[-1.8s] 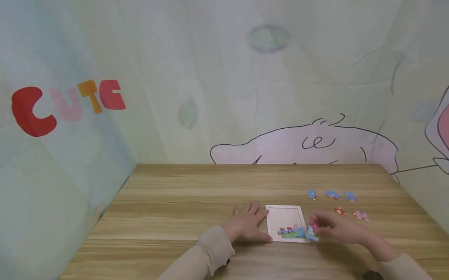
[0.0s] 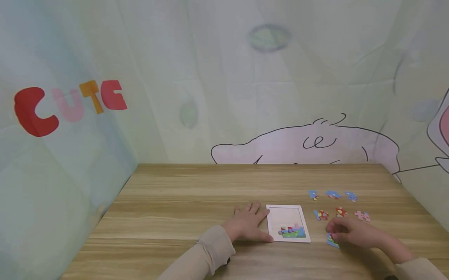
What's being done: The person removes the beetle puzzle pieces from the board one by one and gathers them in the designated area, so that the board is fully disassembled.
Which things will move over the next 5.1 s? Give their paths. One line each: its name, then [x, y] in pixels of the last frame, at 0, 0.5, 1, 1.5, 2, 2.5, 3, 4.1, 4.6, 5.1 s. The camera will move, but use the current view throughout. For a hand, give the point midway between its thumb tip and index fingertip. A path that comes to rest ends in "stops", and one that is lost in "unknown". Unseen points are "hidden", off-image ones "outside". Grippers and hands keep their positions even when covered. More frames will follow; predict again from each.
right hand: [319, 234] [318, 229] [301, 220] [283, 223] [276, 226] [276, 230] [276, 232] [277, 231] [277, 227] [278, 225]

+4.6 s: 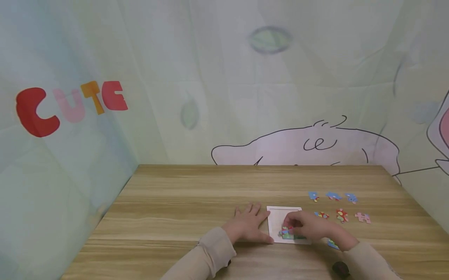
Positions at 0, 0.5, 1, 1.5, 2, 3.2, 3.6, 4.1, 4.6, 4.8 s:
green multicolored edge puzzle piece: [287, 233] [288, 231] [298, 229] [320, 230] [336, 234] [355, 242] stops
right hand: [278, 229] [278, 227] [289, 223] [311, 225] [326, 228] [344, 237] [345, 236] [344, 235] [341, 229] [336, 225]

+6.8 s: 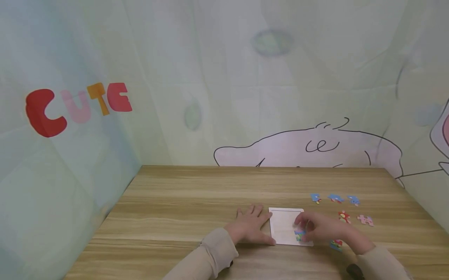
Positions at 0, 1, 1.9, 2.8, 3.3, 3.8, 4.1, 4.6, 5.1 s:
blue, green and pink corner puzzle piece: [300, 234] [301, 235] [301, 234] [301, 234] [302, 235] [304, 235] [314, 233] [341, 235] [364, 239]
right hand: [288, 231] [287, 235] [287, 235] [288, 235] [288, 230] [290, 227] [302, 226] [328, 227] [351, 232]

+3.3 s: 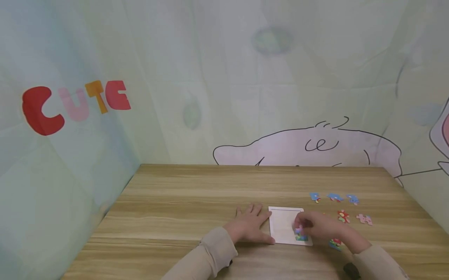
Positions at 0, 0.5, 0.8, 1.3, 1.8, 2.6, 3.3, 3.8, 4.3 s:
blue, green and pink corner puzzle piece: [301, 234] [303, 234] [314, 233] [340, 234] [363, 238] [372, 242] [379, 245] stops
right hand: [287, 230] [290, 227] [301, 226] [328, 226] [350, 231] unknown

